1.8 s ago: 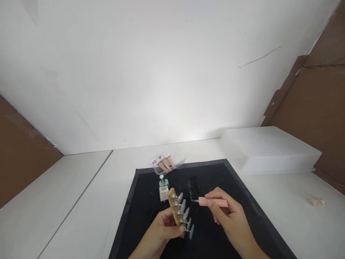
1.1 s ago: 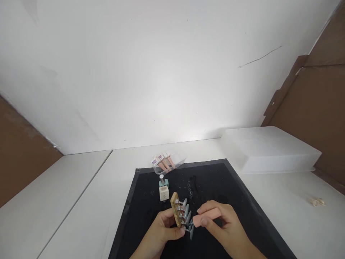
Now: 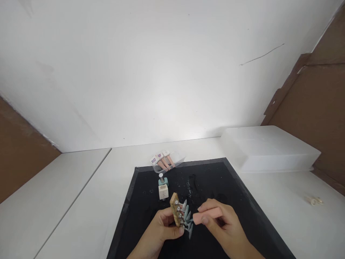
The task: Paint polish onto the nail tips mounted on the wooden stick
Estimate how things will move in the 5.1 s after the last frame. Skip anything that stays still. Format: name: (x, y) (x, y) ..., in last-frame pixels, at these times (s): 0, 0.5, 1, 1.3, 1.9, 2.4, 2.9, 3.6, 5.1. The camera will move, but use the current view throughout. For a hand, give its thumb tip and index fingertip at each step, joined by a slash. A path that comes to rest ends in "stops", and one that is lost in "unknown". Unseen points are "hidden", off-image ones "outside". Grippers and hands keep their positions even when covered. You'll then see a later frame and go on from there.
wooden stick with nail tips: (178, 214) (179, 214) (178, 215) (180, 214) (180, 216) (181, 217) (183, 220) (181, 219) (182, 229)
pink-handled polish brush: (206, 215) (206, 215) (209, 207) (207, 212) (208, 211) (209, 209) (207, 213) (211, 215) (211, 207)
left hand: (188, 231)/(189, 218) (189, 231)/(188, 221) (188, 232)/(188, 219) (187, 229)/(190, 211) (188, 229)/(192, 216) (185, 225)/(190, 213) (187, 228)/(193, 218) (186, 232)/(192, 214) (184, 220)/(190, 216)
right hand: (201, 215)/(199, 222) (201, 213)/(199, 221) (205, 203)/(202, 214) (200, 211)/(197, 210) (203, 209)/(198, 213) (206, 207)/(201, 213) (201, 211)/(197, 214) (206, 211)/(201, 217) (208, 201)/(204, 211)

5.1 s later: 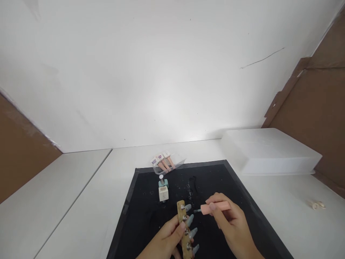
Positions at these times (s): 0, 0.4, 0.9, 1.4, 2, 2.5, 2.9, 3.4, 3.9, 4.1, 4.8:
left hand: (187, 220)/(192, 217) (194, 232)/(198, 229) (190, 228)/(193, 229) (189, 230)/(194, 229) (190, 229)/(194, 233) (189, 229)/(195, 226) (189, 228)/(194, 231) (188, 224)/(195, 221) (187, 221)/(197, 231) (187, 219)/(198, 230) (187, 222)/(198, 233)
right hand: (210, 202)/(207, 212) (215, 207)/(209, 218) (215, 201)/(209, 210) (213, 199)/(212, 216) (214, 202)/(209, 213) (215, 206)/(208, 213) (216, 201)/(210, 213) (215, 199)/(210, 210) (209, 209)/(202, 205) (204, 208)/(200, 204) (204, 207)/(200, 208)

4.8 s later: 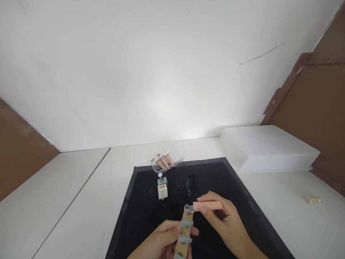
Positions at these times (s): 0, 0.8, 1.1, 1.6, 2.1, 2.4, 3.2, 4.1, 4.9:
pink-handled polish brush: (206, 206) (208, 206) (208, 206) (212, 206) (210, 209) (208, 209) (208, 211) (213, 214) (211, 217)
right hand: (200, 205)/(196, 206) (202, 206)/(197, 210) (202, 207)/(199, 213) (207, 206)/(203, 213) (204, 207)/(203, 219) (202, 209)/(198, 213) (201, 212)/(195, 218) (205, 212)/(198, 223) (204, 214)/(197, 220)

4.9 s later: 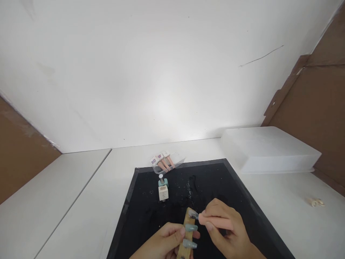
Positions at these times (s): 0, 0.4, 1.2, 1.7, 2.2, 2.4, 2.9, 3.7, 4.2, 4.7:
pink-handled polish brush: (214, 222) (212, 223) (215, 222) (218, 221) (218, 216) (217, 218) (219, 213) (216, 214) (218, 214) (215, 216)
left hand: (185, 226)/(195, 234) (186, 227)/(195, 235) (187, 232)/(194, 234) (190, 234)/(199, 235) (189, 239)/(200, 235) (187, 235)/(196, 227) (185, 233)/(194, 223) (186, 234)/(195, 230) (185, 227)/(195, 230) (185, 225)/(196, 231)
right hand: (207, 219)/(200, 225) (207, 222)/(198, 222) (208, 219)/(201, 225) (211, 218)/(205, 225) (217, 213)/(209, 221) (219, 219)/(208, 219) (217, 211)/(210, 221) (212, 213)/(206, 219) (212, 211)/(209, 219) (207, 214)/(202, 219)

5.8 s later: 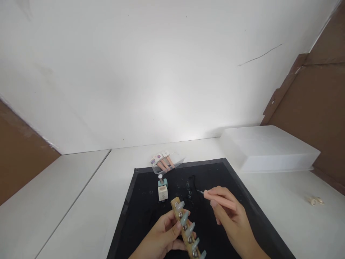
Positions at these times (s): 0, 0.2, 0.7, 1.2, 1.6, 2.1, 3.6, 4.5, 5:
wooden stick with nail tips: (187, 228) (184, 223) (180, 216) (181, 218) (183, 220) (183, 218) (186, 220) (187, 219) (185, 217)
pink-handled polish brush: (218, 199) (219, 201) (223, 206) (223, 208) (223, 206) (228, 214) (222, 222) stops
left hand: (184, 220)/(190, 214) (181, 216)/(184, 211) (181, 221)/(176, 211) (182, 222)/(177, 213) (182, 224)/(178, 213) (183, 221)/(178, 212) (187, 223)/(182, 213) (192, 226)/(187, 212) (190, 224)/(183, 210)
right hand: (211, 198)/(203, 197) (211, 199)/(205, 201) (215, 197)/(220, 224) (215, 200)/(211, 211) (217, 199)/(210, 209) (231, 213)/(218, 223) (212, 213)/(217, 234) (209, 217)/(212, 235) (215, 219)/(205, 217)

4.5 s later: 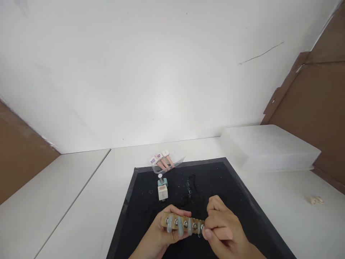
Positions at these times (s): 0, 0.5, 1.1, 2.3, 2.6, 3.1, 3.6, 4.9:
wooden stick with nail tips: (184, 224) (182, 222) (177, 215) (180, 229) (180, 230) (182, 231) (184, 232) (183, 228)
pink-handled polish brush: (217, 233) (219, 231) (208, 242) (221, 226) (219, 224) (217, 229) (215, 229) (213, 214)
left hand: (189, 232)/(184, 216) (187, 230)/(181, 214) (180, 218)/(181, 208) (179, 227)/(180, 216) (179, 228)/(180, 221) (179, 226)/(180, 217) (181, 229)/(182, 219) (180, 228)/(182, 215)
right hand: (206, 223)/(210, 242) (213, 225)/(202, 224) (207, 234)/(202, 244) (213, 215)/(211, 222) (211, 213)/(210, 220) (208, 217)/(206, 225) (206, 219)/(204, 227) (207, 207)/(206, 216)

